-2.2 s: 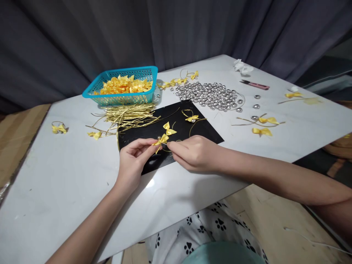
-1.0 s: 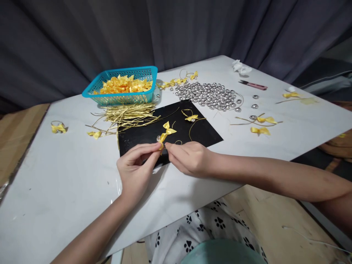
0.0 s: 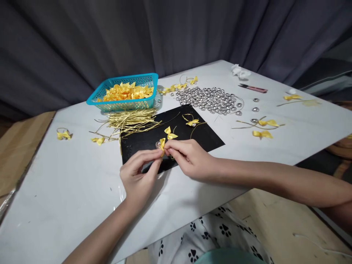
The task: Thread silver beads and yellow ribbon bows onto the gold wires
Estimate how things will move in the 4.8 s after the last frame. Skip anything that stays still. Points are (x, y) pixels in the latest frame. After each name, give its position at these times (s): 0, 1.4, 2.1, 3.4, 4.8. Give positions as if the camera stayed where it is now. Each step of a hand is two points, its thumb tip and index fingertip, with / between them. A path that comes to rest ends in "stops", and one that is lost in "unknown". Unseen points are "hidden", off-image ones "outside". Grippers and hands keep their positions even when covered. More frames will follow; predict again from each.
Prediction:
yellow ribbon bow with silver bead: (162, 144) (159, 143) (161, 144) (169, 152) (170, 152)
left hand: (159, 156)/(163, 154) (152, 153)/(155, 149) (154, 155)/(157, 151) (164, 159)/(170, 160) (163, 155)/(166, 155)
right hand: (170, 150)/(168, 157) (163, 155)/(166, 161) (167, 157)/(164, 159) (165, 145)/(164, 151) (166, 145)/(165, 149)

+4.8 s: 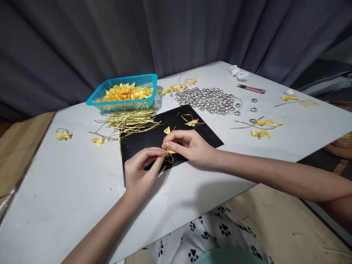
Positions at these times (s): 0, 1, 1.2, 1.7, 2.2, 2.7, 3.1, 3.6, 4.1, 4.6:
yellow ribbon bow with silver bead: (170, 152) (171, 151) (170, 150) (168, 156) (170, 158) (167, 155) (166, 155) (167, 151) (167, 153) (162, 147)
long gold thread: (171, 159) (178, 136) (178, 137) (180, 143) (181, 149) (190, 134) (197, 128) (194, 128) (185, 146) hidden
left hand: (163, 155)/(165, 155) (164, 158)/(171, 155) (162, 158)/(167, 157) (166, 157)/(163, 157) (168, 159)/(165, 159) (163, 157)/(162, 157) (160, 157)/(161, 159) (161, 157)/(161, 160) (162, 154)/(162, 156) (162, 148)/(158, 151)
right hand: (165, 145)/(165, 149) (182, 108)/(185, 114) (183, 107)/(187, 117) (176, 143)/(178, 152) (175, 128)/(178, 136) (214, 88)/(211, 98) (269, 23)/(243, 53) (233, 68)/(224, 78) (161, 137)/(169, 140) (161, 152)/(167, 150)

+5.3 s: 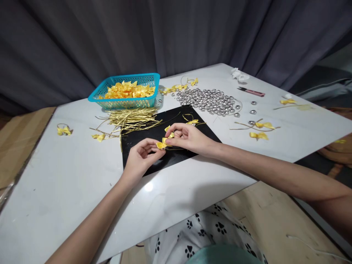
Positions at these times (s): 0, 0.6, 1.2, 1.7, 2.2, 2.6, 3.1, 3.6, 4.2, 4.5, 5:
yellow ribbon bow with silver bead: (163, 144) (165, 146) (159, 145) (157, 145) (158, 149) (156, 146) (160, 148) (165, 149) (161, 153) (162, 151) (165, 148)
long gold thread: hidden hidden (182, 147) (190, 125) hidden hidden hidden hidden hidden hidden hidden
left hand: (167, 152)/(160, 146) (161, 143)/(160, 147) (159, 143)/(156, 145) (158, 143)/(155, 145) (157, 146)/(153, 150) (157, 147)/(152, 152) (159, 148)/(155, 152) (163, 147)/(160, 145) (160, 148)/(158, 149) (161, 146)/(158, 147) (166, 148)/(162, 147)
right hand: (163, 145)/(167, 139) (162, 146)/(167, 148) (174, 123)/(176, 131) (232, 58)/(229, 79) (163, 154)/(169, 144) (163, 155)/(157, 151) (158, 144)/(164, 147) (161, 140)/(165, 145) (164, 152)/(163, 151) (167, 157)/(165, 149) (163, 142)/(167, 146)

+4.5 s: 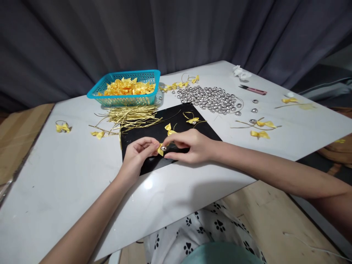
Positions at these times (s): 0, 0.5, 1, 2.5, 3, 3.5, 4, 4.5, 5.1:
yellow ribbon bow with silver bead: (162, 149) (165, 146) (168, 146) (163, 146) (164, 140) (166, 142) (165, 141) (163, 141) (162, 141)
right hand: (167, 155)/(165, 147) (163, 140)/(168, 144) (165, 147)/(165, 146) (174, 146)/(163, 133) (164, 144)/(165, 149) (167, 151)/(163, 141) (164, 150)/(165, 141) (165, 151)/(168, 143) (165, 148)/(165, 142)

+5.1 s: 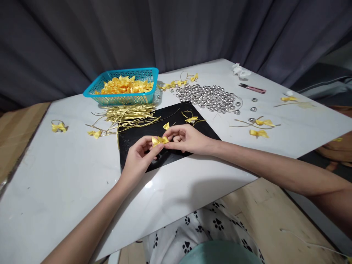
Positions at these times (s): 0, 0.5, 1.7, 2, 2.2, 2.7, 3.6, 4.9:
yellow ribbon bow with silver bead: (159, 141) (160, 144) (163, 146) (163, 143) (163, 143) (163, 145) (152, 150) (161, 141)
left hand: (165, 144)/(162, 142) (159, 140)/(157, 143) (162, 142)/(157, 143) (164, 143)/(158, 143) (165, 147)/(160, 143) (168, 149)/(163, 146) (153, 147)/(153, 155) (163, 147)/(157, 146)
right hand: (163, 148)/(163, 142) (162, 145)/(164, 143) (161, 147)/(160, 148) (163, 144)/(165, 148) (164, 145)/(166, 148) (164, 146)/(165, 149) (177, 129)/(184, 131) (159, 143)/(166, 149)

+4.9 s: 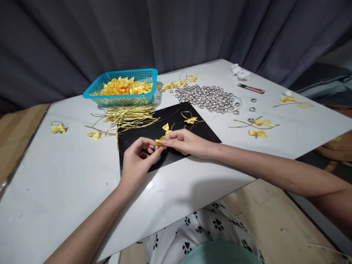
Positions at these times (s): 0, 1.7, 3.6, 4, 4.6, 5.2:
yellow ribbon bow with silver bead: (160, 142) (157, 144) hidden (159, 148) (151, 142) (151, 140)
pink thread snips: (251, 89) (251, 89) (251, 89) (247, 88) (251, 77) (186, 138)
long gold thread: hidden hidden hidden (186, 135) (181, 129) (172, 134)
left hand: (163, 148)/(157, 147) (152, 151)/(155, 149) unknown
right hand: (158, 144)/(166, 150) (167, 146)/(175, 147) unknown

